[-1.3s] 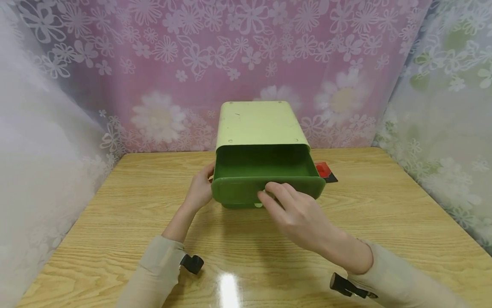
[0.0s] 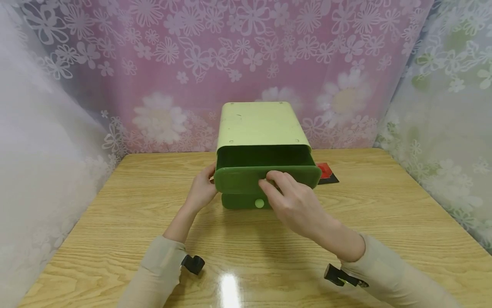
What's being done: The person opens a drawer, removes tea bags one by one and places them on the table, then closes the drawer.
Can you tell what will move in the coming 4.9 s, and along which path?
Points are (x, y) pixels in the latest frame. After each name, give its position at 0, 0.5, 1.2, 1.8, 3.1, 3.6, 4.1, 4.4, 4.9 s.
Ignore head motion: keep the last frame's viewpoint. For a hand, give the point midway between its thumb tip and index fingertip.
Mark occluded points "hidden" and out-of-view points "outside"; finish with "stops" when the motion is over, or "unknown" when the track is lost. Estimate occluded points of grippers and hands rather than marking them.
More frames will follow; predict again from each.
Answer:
green plastic drawer with round knob: (268, 175) (266, 173) (266, 169) (265, 163) (264, 157) stops
right hand: (269, 185) (267, 181) (267, 175) (265, 170) (266, 162) (266, 163) (264, 185) (263, 182) (260, 183)

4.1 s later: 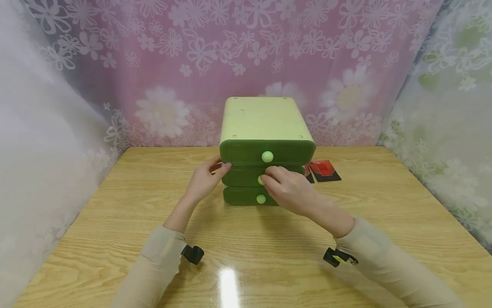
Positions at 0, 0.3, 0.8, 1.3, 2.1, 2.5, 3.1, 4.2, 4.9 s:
green plastic drawer with round knob: (263, 176) (263, 176) (263, 176) (262, 177) (266, 187) (266, 193) (266, 200) (268, 214) (270, 222)
right hand: (267, 181) (266, 178) (263, 180) (264, 181) (265, 193) (267, 199) (267, 208) (269, 227) (272, 235)

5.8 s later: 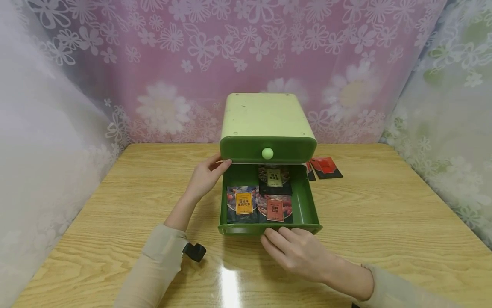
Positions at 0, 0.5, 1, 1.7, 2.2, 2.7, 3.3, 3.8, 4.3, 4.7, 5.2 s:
black tea bag with pale green label: (274, 178) (274, 178) (274, 178) (274, 178) (272, 181) (271, 181) (274, 183) (283, 194) (327, 175) (359, 161) (360, 162)
right hand: (271, 239) (270, 241) (287, 210) (288, 191) (281, 191) (279, 187) (286, 184) (299, 188) (336, 170) (376, 161) (375, 159)

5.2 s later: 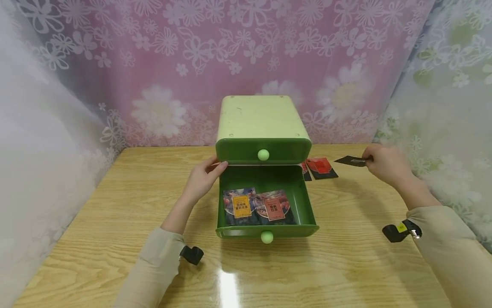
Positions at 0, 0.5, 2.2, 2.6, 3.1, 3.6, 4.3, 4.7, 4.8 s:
right hand: (369, 159) (363, 160) (360, 169) (354, 168) (339, 178) (308, 185) (277, 195) stops

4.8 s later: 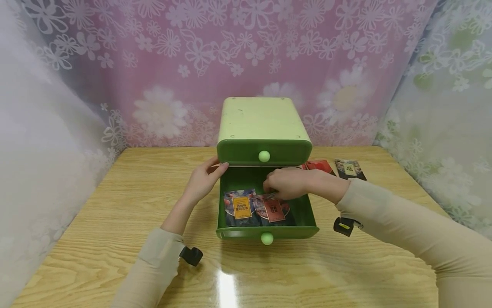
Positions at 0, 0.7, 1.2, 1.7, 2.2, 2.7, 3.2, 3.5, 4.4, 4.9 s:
black tea bag with salmon-red label: (274, 210) (275, 214) (279, 213) (288, 203) (312, 180) (342, 171) (320, 197) (317, 200) stops
right hand: (276, 198) (280, 201) (291, 205) (300, 196) (326, 174) (350, 163) (325, 187) (319, 190) stops

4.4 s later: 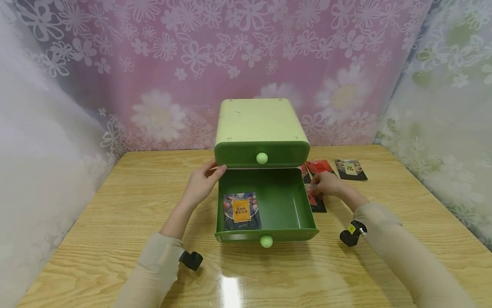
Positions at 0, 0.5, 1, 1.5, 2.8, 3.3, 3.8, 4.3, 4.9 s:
dark tea bag with orange-yellow label: (241, 211) (241, 211) (241, 211) (241, 211) (241, 211) (241, 210) (243, 216) (244, 216) (259, 209)
right hand: (316, 191) (316, 190) (318, 184) (324, 180) (256, 201) (248, 203) (250, 208) (254, 206) (273, 200)

